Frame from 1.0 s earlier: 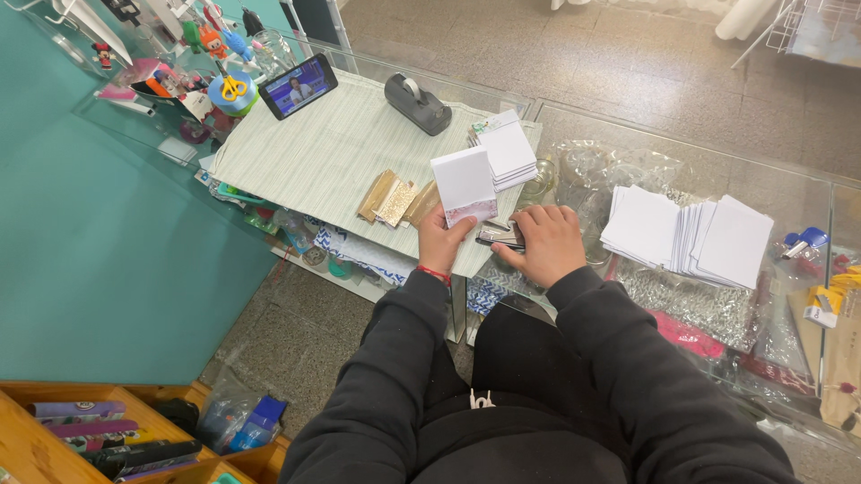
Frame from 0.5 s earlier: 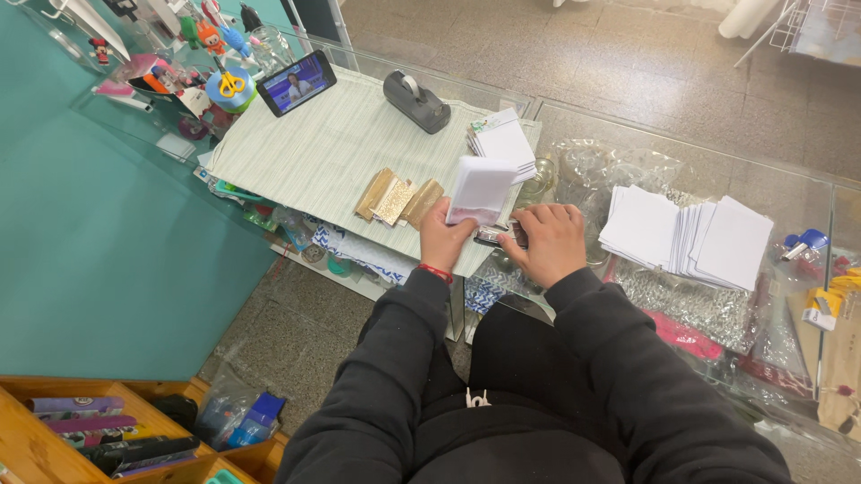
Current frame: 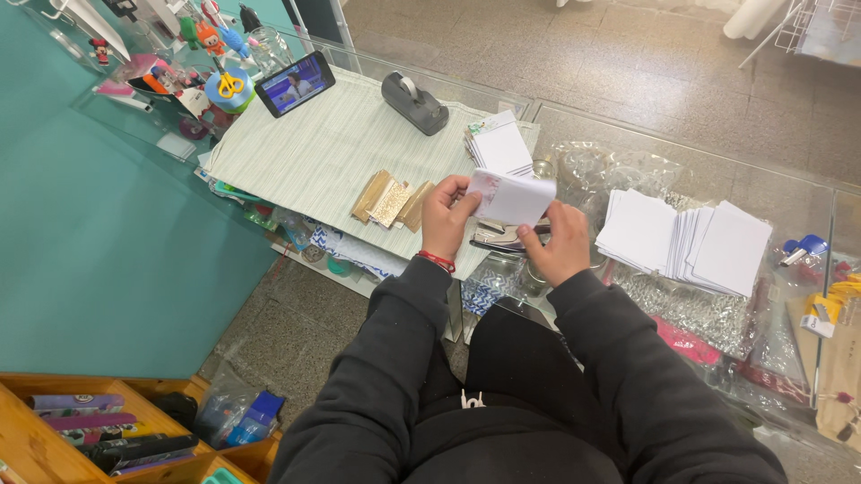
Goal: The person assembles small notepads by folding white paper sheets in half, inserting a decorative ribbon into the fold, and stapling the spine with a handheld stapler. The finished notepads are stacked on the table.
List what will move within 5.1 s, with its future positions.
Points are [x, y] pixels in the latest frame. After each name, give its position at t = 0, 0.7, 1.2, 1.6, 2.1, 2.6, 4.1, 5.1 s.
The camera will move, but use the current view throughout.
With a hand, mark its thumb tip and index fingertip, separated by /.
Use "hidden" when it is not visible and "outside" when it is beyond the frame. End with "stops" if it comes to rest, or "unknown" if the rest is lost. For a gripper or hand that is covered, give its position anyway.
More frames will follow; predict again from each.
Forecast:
white notepad with pink patterned strip: [511, 198] [537, 186] [525, 160] [502, 146] stops
small bunch of white paper sheets: hidden hidden hidden hidden hidden hidden [639, 223] [582, 249]
left hand: [478, 193]/[478, 188] [512, 196]/[509, 185] [506, 178]/[504, 178] [485, 161]/[482, 161] [493, 159]/[473, 148] [560, 237]/[564, 230] [573, 259]/[579, 260] [570, 260]/[570, 239]
right hand: [516, 228]/[537, 210] [554, 205]/[549, 222] [551, 203]/[550, 200] [536, 218]/[537, 218] [535, 221]/[536, 222] [582, 228]/[582, 204] [641, 251]/[623, 229] [588, 261]/[602, 232]

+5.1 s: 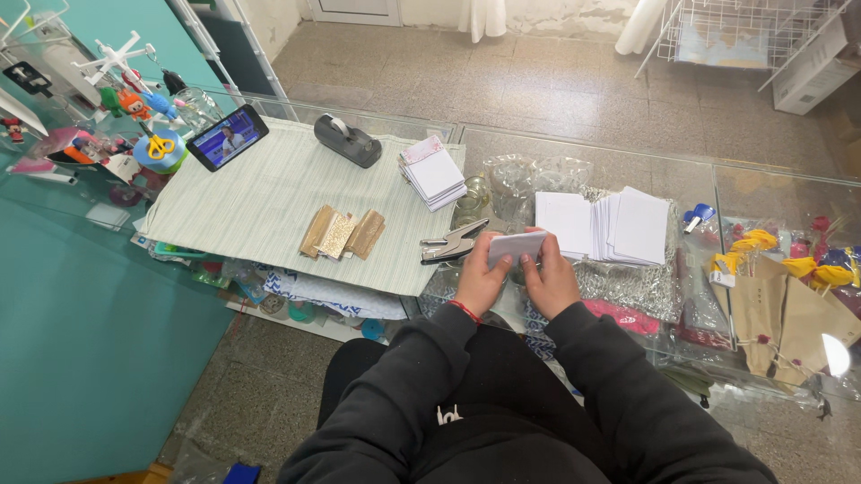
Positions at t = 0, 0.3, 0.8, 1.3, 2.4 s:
left hand: [508, 259]/[505, 241] [506, 257]/[506, 245] [504, 257]/[504, 244] [503, 258]/[503, 245] [495, 251]/[488, 227]
right hand: [523, 257]/[530, 229] [528, 257]/[529, 245] [526, 258]/[529, 255] [529, 256]/[529, 255] [559, 249]/[553, 238]

